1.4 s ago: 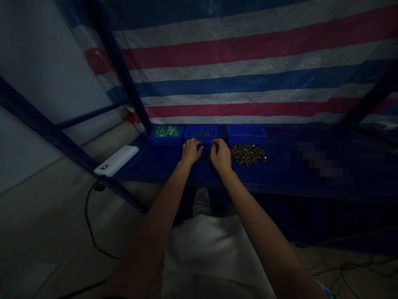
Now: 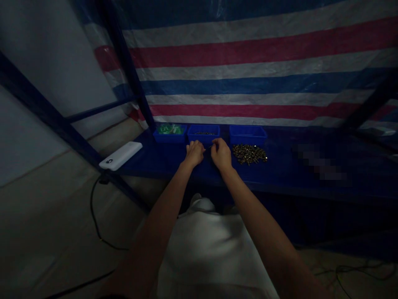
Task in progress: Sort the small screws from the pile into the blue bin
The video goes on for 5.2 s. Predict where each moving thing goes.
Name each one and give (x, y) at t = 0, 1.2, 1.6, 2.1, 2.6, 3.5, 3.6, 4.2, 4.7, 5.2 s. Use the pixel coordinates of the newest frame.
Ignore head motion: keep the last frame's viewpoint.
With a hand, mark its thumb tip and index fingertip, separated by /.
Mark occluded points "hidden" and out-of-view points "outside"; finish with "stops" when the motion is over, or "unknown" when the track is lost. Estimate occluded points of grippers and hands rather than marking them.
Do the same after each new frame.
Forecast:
thin metal screw: hidden (202, 146) (201, 146) hidden hidden (186, 122) (206, 136) (193, 121) (199, 116) hidden
left hand: (204, 150)/(203, 151) (207, 145)/(204, 142) (202, 143)/(200, 143) (198, 139)/(198, 139) (201, 147)/(201, 147) (195, 129)/(199, 133) (203, 137)/(203, 140) (190, 126)/(194, 126) (197, 114)/(201, 117) (207, 140)/(206, 137)
right hand: (215, 146)/(211, 143) (207, 146)/(204, 148) (204, 148)/(202, 146) (200, 151)/(198, 145) (209, 143)/(206, 144) (216, 142)/(213, 140) (215, 142)/(213, 141) (215, 143)/(212, 142) (211, 147)/(208, 144) (211, 147)/(207, 145)

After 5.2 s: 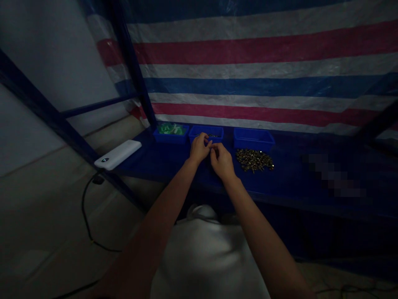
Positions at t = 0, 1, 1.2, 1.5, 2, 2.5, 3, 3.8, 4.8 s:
thin metal screw: hidden hidden hidden hidden (192, 151) (198, 148) (205, 155) (208, 136) hidden
left hand: (210, 143)/(209, 139) (203, 150)/(205, 149) (201, 150)/(204, 150) (195, 154)/(201, 151) (193, 152)/(191, 149) (199, 150)/(195, 148) (206, 158)/(204, 158) (204, 142)/(203, 143) (214, 148)/(217, 147)
right hand: (213, 151)/(209, 149) (208, 155)/(204, 150) (207, 154)/(203, 150) (206, 154)/(201, 149) (203, 149)/(199, 145) (202, 150)/(197, 152) (209, 150)/(204, 150) (217, 151)/(213, 146) (216, 152)/(211, 147)

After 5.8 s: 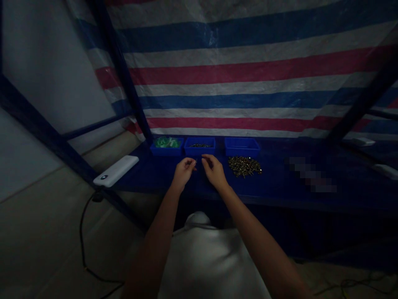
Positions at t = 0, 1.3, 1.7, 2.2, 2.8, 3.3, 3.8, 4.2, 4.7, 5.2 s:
thin metal screw: hidden (201, 153) (196, 149) (200, 150) (187, 138) hidden hidden hidden hidden hidden
left hand: (196, 162)/(196, 163) (200, 162)/(201, 163) (196, 154)/(196, 155) (199, 157)/(198, 159) (188, 144)/(188, 146) (196, 144)/(196, 145) (195, 152)/(196, 146) (194, 152)/(195, 147) (193, 153)/(195, 147) (189, 156)/(190, 152)
right hand: (204, 161)/(201, 158) (201, 159)/(200, 158) (208, 155)/(207, 154) (215, 162)/(212, 161) (213, 165)/(208, 164) (213, 165)/(208, 164) (221, 163)/(217, 161) (243, 166)/(240, 165) (242, 173)/(243, 173) (243, 174)/(243, 174)

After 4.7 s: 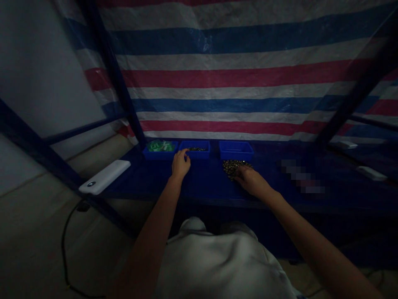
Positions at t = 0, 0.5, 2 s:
right hand: (237, 178)/(238, 177) (237, 179)/(238, 178) (222, 149)/(222, 149)

